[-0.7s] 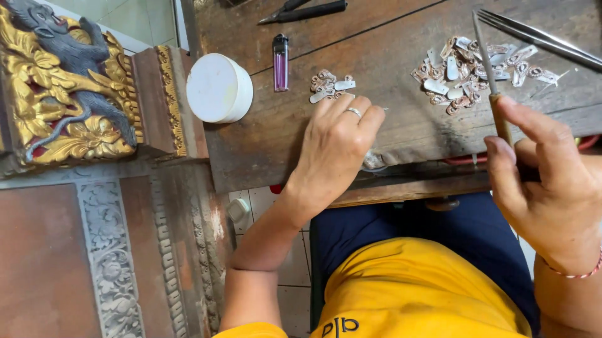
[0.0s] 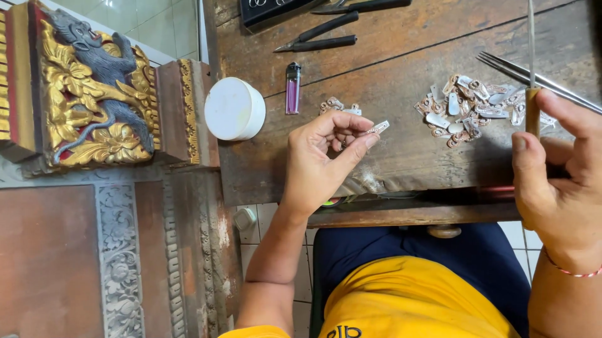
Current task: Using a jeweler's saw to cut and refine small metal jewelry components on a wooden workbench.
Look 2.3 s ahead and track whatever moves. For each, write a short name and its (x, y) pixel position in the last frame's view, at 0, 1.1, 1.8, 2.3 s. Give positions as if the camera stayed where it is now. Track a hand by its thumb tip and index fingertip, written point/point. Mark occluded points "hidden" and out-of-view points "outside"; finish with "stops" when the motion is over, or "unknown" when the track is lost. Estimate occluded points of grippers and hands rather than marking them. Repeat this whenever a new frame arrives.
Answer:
small metal file with wooden handle: (532, 75) (393, 197) (389, 194) (386, 197)
small silver jewelry piece: (378, 128) (354, 178) hidden hidden
left hand: (375, 138)/(370, 129) (355, 181)/(355, 184) (353, 176)/(346, 193) (352, 176)/(344, 192)
right hand: (523, 138)/(544, 99) (415, 235)/(405, 208) (412, 232)/(397, 208) (410, 236)/(395, 211)

